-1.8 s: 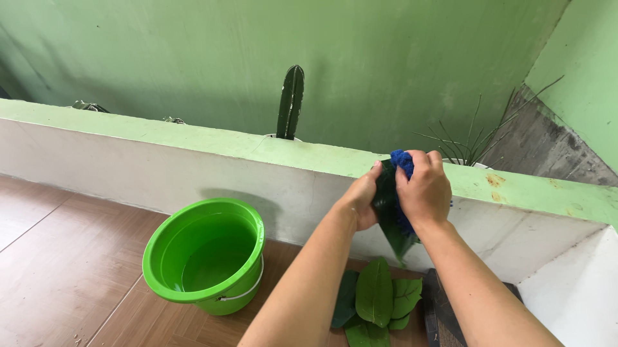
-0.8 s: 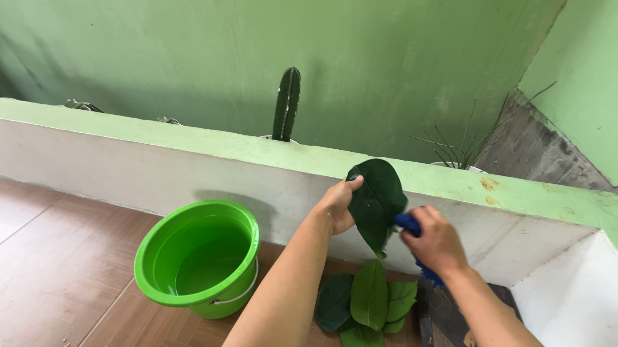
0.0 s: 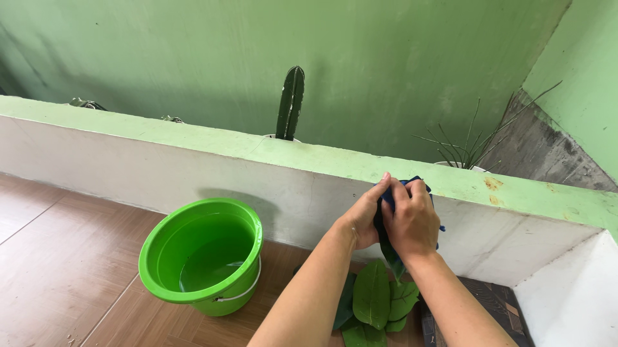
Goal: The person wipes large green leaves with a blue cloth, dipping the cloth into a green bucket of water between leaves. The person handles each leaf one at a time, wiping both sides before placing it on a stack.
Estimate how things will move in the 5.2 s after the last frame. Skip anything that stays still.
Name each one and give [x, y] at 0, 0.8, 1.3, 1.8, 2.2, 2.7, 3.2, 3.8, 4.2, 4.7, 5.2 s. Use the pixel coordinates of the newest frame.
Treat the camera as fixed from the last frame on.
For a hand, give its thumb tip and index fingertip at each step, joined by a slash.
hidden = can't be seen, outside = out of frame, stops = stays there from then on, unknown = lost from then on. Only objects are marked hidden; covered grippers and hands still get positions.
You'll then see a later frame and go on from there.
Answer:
large green leaf: [385, 229] [395, 216] [377, 206] [372, 198] [376, 194] [375, 200] [375, 212] [363, 192] [362, 199] [375, 196] [381, 199]
blue cloth: [396, 207] [416, 198] [395, 215] [383, 237] [399, 245] [447, 200] [389, 205] [376, 244] [403, 264] [396, 201] [395, 204]
left hand: [383, 169]/[410, 188] [402, 198]/[409, 192] [382, 182]/[403, 195] [365, 173]/[386, 186] [357, 152]/[387, 166] [339, 155]/[382, 171] [374, 182]/[403, 187] [325, 166]/[363, 166] [343, 179]/[365, 180] [370, 169]/[397, 178] [372, 178]/[402, 184]
right hand: [384, 202]/[390, 181] [421, 169]/[438, 163] [389, 184]/[397, 177] [370, 231]/[376, 220] [389, 243]/[393, 229] [460, 170]/[459, 172] [375, 187]/[381, 162] [367, 231]/[367, 210] [389, 249]/[388, 232] [390, 179]/[401, 159] [386, 197]/[392, 168]

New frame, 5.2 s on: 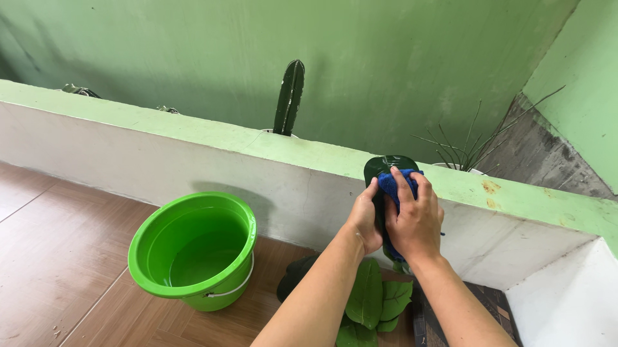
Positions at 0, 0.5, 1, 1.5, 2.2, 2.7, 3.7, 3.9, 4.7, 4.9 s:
large green leaf: [382, 200] [388, 212] [385, 199] [371, 179] [405, 216] [396, 237] [386, 259] [356, 224] [363, 227] [363, 225]
blue cloth: [397, 205] [408, 198] [431, 225] [385, 200] [448, 242] [446, 265] [444, 234] [447, 226] [389, 235] [390, 234]
left hand: [374, 179]/[404, 185] [379, 186]/[404, 190] [373, 183]/[393, 190] [363, 171]/[389, 173] [383, 212]/[396, 211] [376, 233]/[374, 217] [367, 244]/[363, 233] [360, 229]/[352, 225] [357, 183]/[385, 198] [365, 188]/[375, 185]
right hand: [388, 198]/[395, 169] [406, 182]/[416, 160] [431, 198]/[442, 183] [379, 202]/[379, 175] [458, 202]/[428, 213] [422, 235]/[408, 226] [423, 217]/[428, 207] [439, 199]/[442, 198] [375, 215]/[372, 196] [379, 213]/[375, 194]

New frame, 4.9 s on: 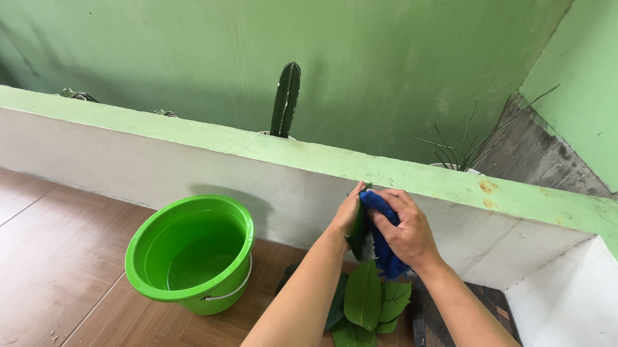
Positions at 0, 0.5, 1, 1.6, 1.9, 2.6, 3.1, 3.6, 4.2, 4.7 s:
large green leaf: [358, 226] [355, 232] [361, 234] [363, 239] [357, 232] [352, 232] [386, 216] [384, 254] [395, 255] [375, 230]
blue cloth: [384, 234] [375, 232] [386, 229] [399, 225] [420, 228] [372, 216] [417, 213] [413, 223] [419, 210] [410, 223]
left hand: [359, 188]/[370, 185] [351, 183]/[385, 191] [355, 188]/[391, 189] [348, 205]/[380, 196] [333, 200]/[366, 189] [342, 190]/[372, 188] [342, 186]/[380, 176] [406, 207]/[403, 210] [400, 224]/[408, 198] [370, 208]/[382, 185]
right hand: [373, 213]/[370, 194] [363, 211]/[360, 193] [374, 204]/[375, 187] [392, 206]/[390, 191] [412, 203]/[413, 192] [358, 199]/[357, 175] [419, 177]/[388, 181] [402, 203]/[408, 175] [417, 189]/[419, 160] [403, 196]/[408, 176]

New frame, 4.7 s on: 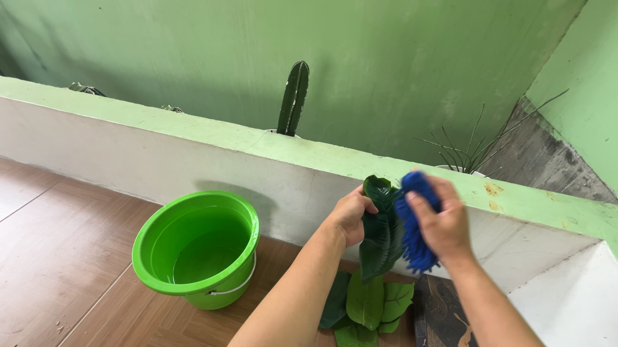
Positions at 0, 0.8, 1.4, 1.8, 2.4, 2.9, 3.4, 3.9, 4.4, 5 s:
large green leaf: [380, 229] [394, 242] [375, 264] [378, 272] [376, 267] [375, 250] [386, 239] [364, 213] [382, 250] [377, 264]
blue cloth: [416, 224] [438, 225] [395, 238] [410, 237] [419, 233] [433, 254] [423, 254] [395, 271] [432, 222] [374, 221]
left hand: [376, 208]/[389, 185] [385, 223]/[404, 202] [374, 232]/[395, 208] [383, 250]/[410, 230] [367, 247]/[393, 217] [357, 226]/[374, 195] [367, 211]/[343, 193] [359, 203]/[363, 201] [363, 210]/[383, 217] [359, 196]/[386, 211]
right hand: [410, 196]/[415, 177] [437, 195]/[442, 182] [384, 212]/[381, 197] [401, 209]/[400, 205] [409, 203]/[409, 189] [427, 219]/[411, 213] [407, 230]/[409, 213] [376, 247]/[368, 226] [433, 187]/[439, 186] [369, 214]/[377, 190]

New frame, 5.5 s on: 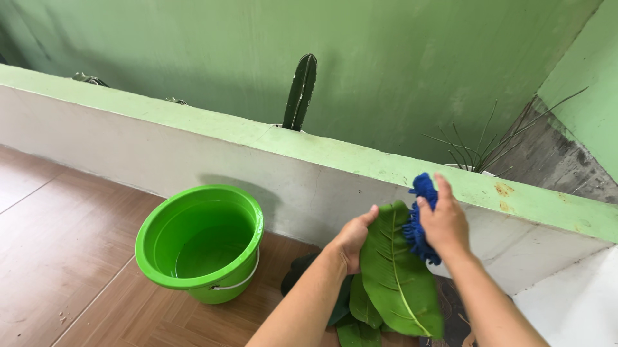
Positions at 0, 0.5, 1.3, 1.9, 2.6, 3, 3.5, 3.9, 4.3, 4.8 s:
large green leaf: [397, 272] [386, 261] [388, 268] [383, 268] [372, 255] [375, 254] [367, 240] [370, 223] [387, 259] [379, 238]
blue cloth: [421, 221] [390, 225] [389, 237] [387, 236] [385, 241] [404, 220] [365, 243] [382, 264] [391, 226] [385, 221]
left hand: [375, 207]/[404, 226] [366, 196]/[393, 206] [365, 204]/[390, 207] [363, 205]/[393, 218] [353, 198]/[382, 213] [349, 193]/[382, 209] [328, 181]/[367, 181] [352, 183]/[379, 190] [366, 199]/[395, 204] [368, 192]/[395, 202]
right hand: [421, 199]/[436, 177] [386, 219]/[375, 192] [382, 220]/[382, 207] [382, 213]/[384, 201] [381, 221]/[380, 208] [401, 194]/[406, 178] [359, 225]/[354, 208] [363, 243]/[353, 233] [382, 198]/[387, 176] [384, 203]/[383, 184]

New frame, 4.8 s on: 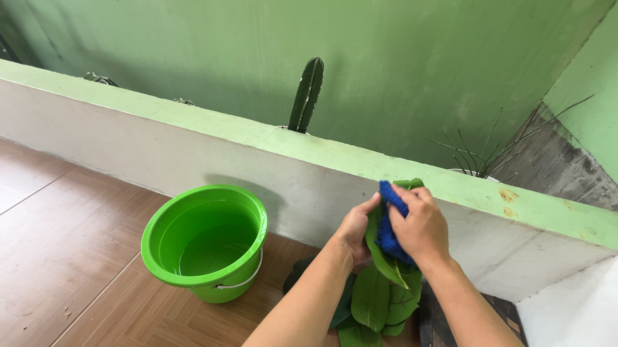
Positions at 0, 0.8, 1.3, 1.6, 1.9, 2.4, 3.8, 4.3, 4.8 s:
large green leaf: [386, 239] [379, 221] [375, 225] [374, 224] [378, 225] [373, 224] [388, 238] [392, 236] [381, 219]
blue cloth: [393, 223] [411, 248] [392, 240] [398, 254] [418, 237] [396, 244] [389, 206] [414, 212] [427, 213]
left hand: [376, 193]/[402, 204] [352, 192]/[382, 202] [359, 194]/[386, 200] [354, 195]/[382, 199] [352, 194]/[382, 201] [351, 195]/[381, 199] [369, 197]/[403, 201] [363, 202]/[398, 208] [350, 191]/[383, 194]
right hand: [392, 205]/[392, 186] [399, 220]/[391, 209] [385, 219]/[379, 202] [386, 226]/[377, 218] [411, 208]/[401, 195] [392, 221]/[386, 203] [389, 201]/[392, 173] [417, 199]/[429, 173] [432, 193]/[437, 168]

